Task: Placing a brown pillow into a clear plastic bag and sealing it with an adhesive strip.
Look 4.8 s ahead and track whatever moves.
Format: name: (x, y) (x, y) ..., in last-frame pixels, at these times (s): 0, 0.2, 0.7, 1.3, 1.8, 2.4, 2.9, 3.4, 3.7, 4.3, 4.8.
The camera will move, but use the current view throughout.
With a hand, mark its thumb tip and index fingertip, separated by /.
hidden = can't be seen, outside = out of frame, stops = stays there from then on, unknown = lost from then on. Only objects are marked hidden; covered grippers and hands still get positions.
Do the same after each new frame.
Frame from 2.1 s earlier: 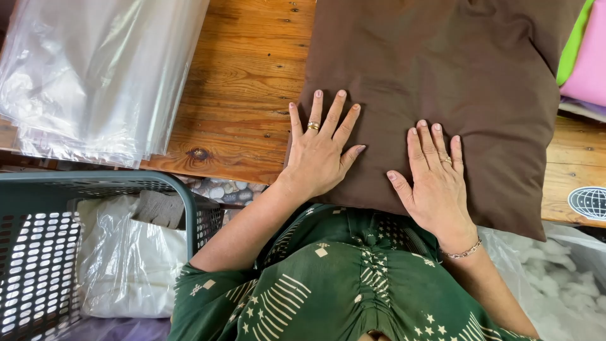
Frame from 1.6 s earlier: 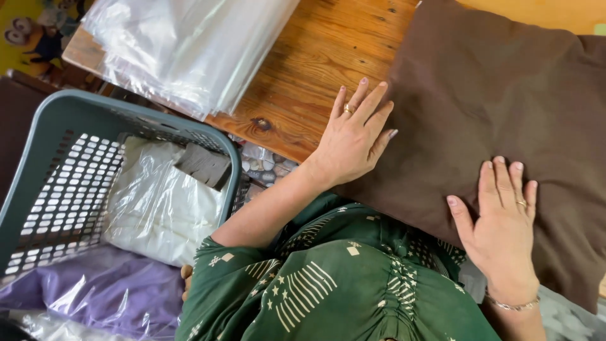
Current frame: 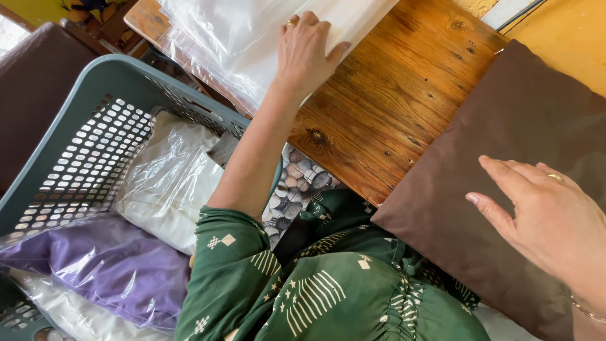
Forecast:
clear plastic bag: (275, 38) (275, 38) (282, 30) (304, 15) (346, 26) (351, 55) (350, 50) (336, 38) (345, 29) (471, 98) (483, 129)
left hand: (344, 42)/(322, 38) (304, 14)/outside (266, 20)/outside (312, 26)/outside (371, 109)/(357, 108) (336, 72)/(340, 60) (355, 75)/(349, 50) (330, 115)/(324, 55) (293, 93)/(292, 16) (311, 77)/(297, 44) (325, 123)/(372, 59)
right hand: (475, 201)/(486, 161) (471, 197)/(479, 158) (443, 158)/(447, 121) (438, 137)/(443, 112) (418, 88)/(421, 79) (386, 81)/(423, 70) (391, 87)/(395, 65) (414, 25)/(429, 21) (421, 32)/(437, 19) (594, 138)/(594, 157) (559, 186)/(597, 191)

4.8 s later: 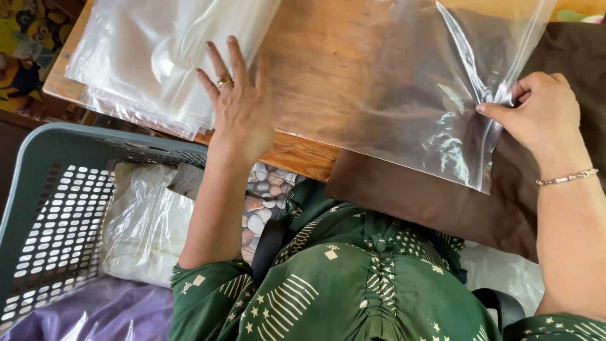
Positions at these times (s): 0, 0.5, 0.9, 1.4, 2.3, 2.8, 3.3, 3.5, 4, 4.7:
brown pillow: (469, 137) (469, 137) (469, 137) (476, 139) (492, 135) outside (566, 217) (540, 232) (551, 202) (543, 182)
clear plastic bag: (398, 81) (377, 75) (378, 64) (376, 64) (340, 74) (347, 84) (367, 99) (368, 95) (376, 102) (427, 78)
left hand: (241, 122)/(261, 51) (462, 73)/(431, 83) (375, 20)/(375, 21) (389, 40)/(386, 47) (360, 29)/(373, 30) (394, 64)/(384, 11) (462, 68)/(463, 43) (475, 80)/(468, 47) (464, 119)/(499, 81) (388, 128)/(374, 113)
right hand: (480, 108)/(512, 100) (425, 128)/(438, 111) (550, 55)/(552, 45) (473, 90)/(501, 46) (434, 196)/(469, 158) outside outside/(590, 164) (595, 230)/(544, 175) (586, 193)/(589, 120) (578, 158)/(552, 113)

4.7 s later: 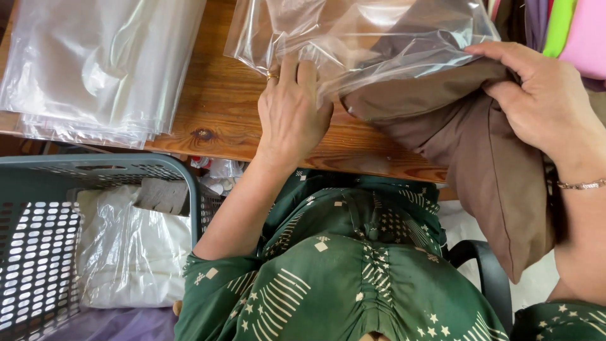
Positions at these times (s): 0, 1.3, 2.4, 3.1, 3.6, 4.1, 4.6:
brown pillow: (478, 118) (454, 121) (437, 98) (441, 99) (433, 112) (436, 112) (410, 101)
clear plastic bag: (350, 38) (319, 51) (313, 45) (325, 47) (318, 44) (310, 53) (308, 74)
left hand: (328, 96)/(308, 83) (393, 108)/(378, 57) (394, 104)/(383, 48) (423, 75)/(410, 14) (430, 83)/(425, 14) (448, 52)/outside (476, 65)/(467, 15)
right hand: (499, 87)/(469, 49) (398, 113)/(423, 70) (386, 125)/(384, 81) (400, 153)/(421, 79) (456, 116)/(485, 96) (464, 139)/(441, 128) (477, 120)/(475, 97)

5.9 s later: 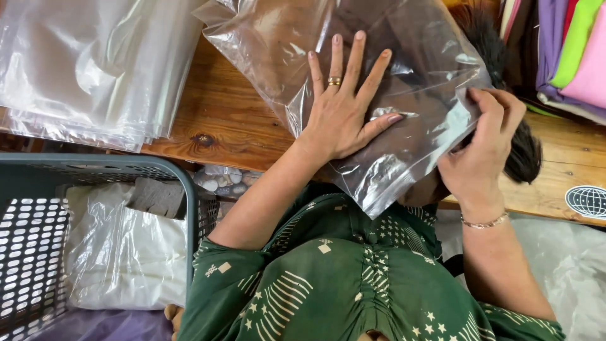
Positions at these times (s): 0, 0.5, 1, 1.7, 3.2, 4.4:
brown pillow: (398, 104) (380, 108) (352, 82) (388, 118) (362, 86) (357, 108)
left hand: (402, 119)/(388, 53) (374, 135)/(345, 63) (364, 144)/(323, 62) (376, 121)/(349, 57) (380, 122)/(367, 64) (384, 142)/(383, 76)
right hand: (447, 126)/(482, 93) (412, 172)/(453, 132) (367, 143)/(409, 109) (461, 186)/(472, 173) (382, 175)/(391, 153) (400, 169)/(403, 120)

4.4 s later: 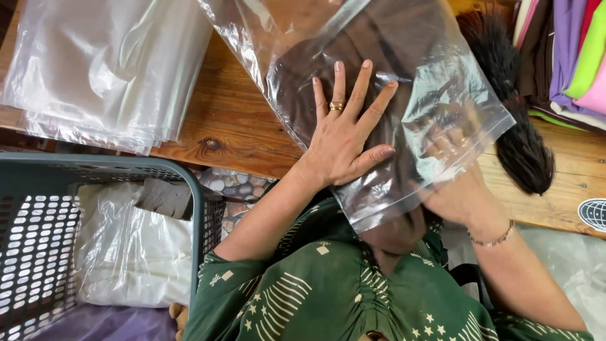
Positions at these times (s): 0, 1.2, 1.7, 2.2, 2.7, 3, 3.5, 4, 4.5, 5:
brown pillow: (365, 114) (316, 78) (324, 71) (398, 137) (343, 102) (330, 103) (347, 116) (355, 106) (347, 103) (367, 117)
clear plastic bag: (360, 85) (341, 81) (338, 74) (398, 137) (363, 119) (363, 114) (369, 114) (383, 108) (379, 105) (380, 116)
left hand: (392, 149)/(391, 82) (358, 150)/(352, 77) (388, 142)/(374, 73) (419, 164)/(416, 95) (407, 141)/(408, 73) (397, 133)/(397, 70) (334, 106)/(303, 56) (360, 111)/(341, 56) (369, 126)/(351, 65) (344, 124)/(295, 65)
right hand: (408, 176)/(411, 126) (360, 161)/(351, 142) (386, 143)/(380, 127) (501, 229)/(510, 129) (381, 195)/(389, 141) (372, 155)/(378, 107) (416, 163)/(405, 131) (383, 137)/(394, 79) (424, 149)/(377, 96) (400, 148)/(419, 89)

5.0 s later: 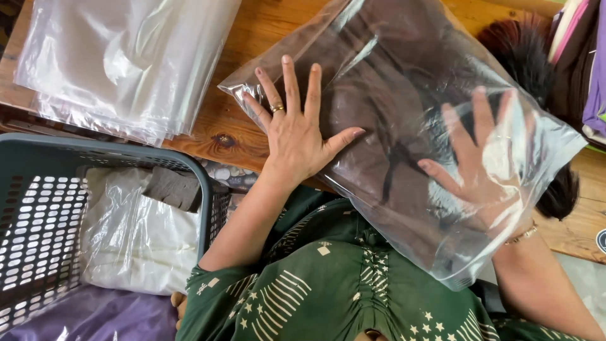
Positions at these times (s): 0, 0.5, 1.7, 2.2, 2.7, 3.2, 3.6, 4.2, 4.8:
brown pillow: (388, 128) (371, 118) (359, 121) (381, 125) (397, 143) (392, 150) (402, 149) (401, 147) (373, 130)
clear plastic bag: (402, 128) (399, 118) (383, 127) (390, 126) (412, 144) (411, 157) (412, 150) (411, 147) (397, 136)
left hand: (363, 132)/(319, 67) (357, 122)/(320, 68) (402, 104)/(389, 56) (415, 91)/(405, 47) (441, 65)/(430, 11) (433, 102)/(424, 60) (434, 78)/(410, 35) (433, 66)/(416, 25) (434, 172)/(436, 95)
right hand: (419, 163)/(446, 103) (402, 151)/(431, 151) (406, 138)/(418, 99) (468, 125)/(467, 108) (432, 170)/(452, 117) (419, 172)/(440, 117) (437, 159)/(460, 111) (452, 195)/(475, 140) (411, 192)/(437, 129)

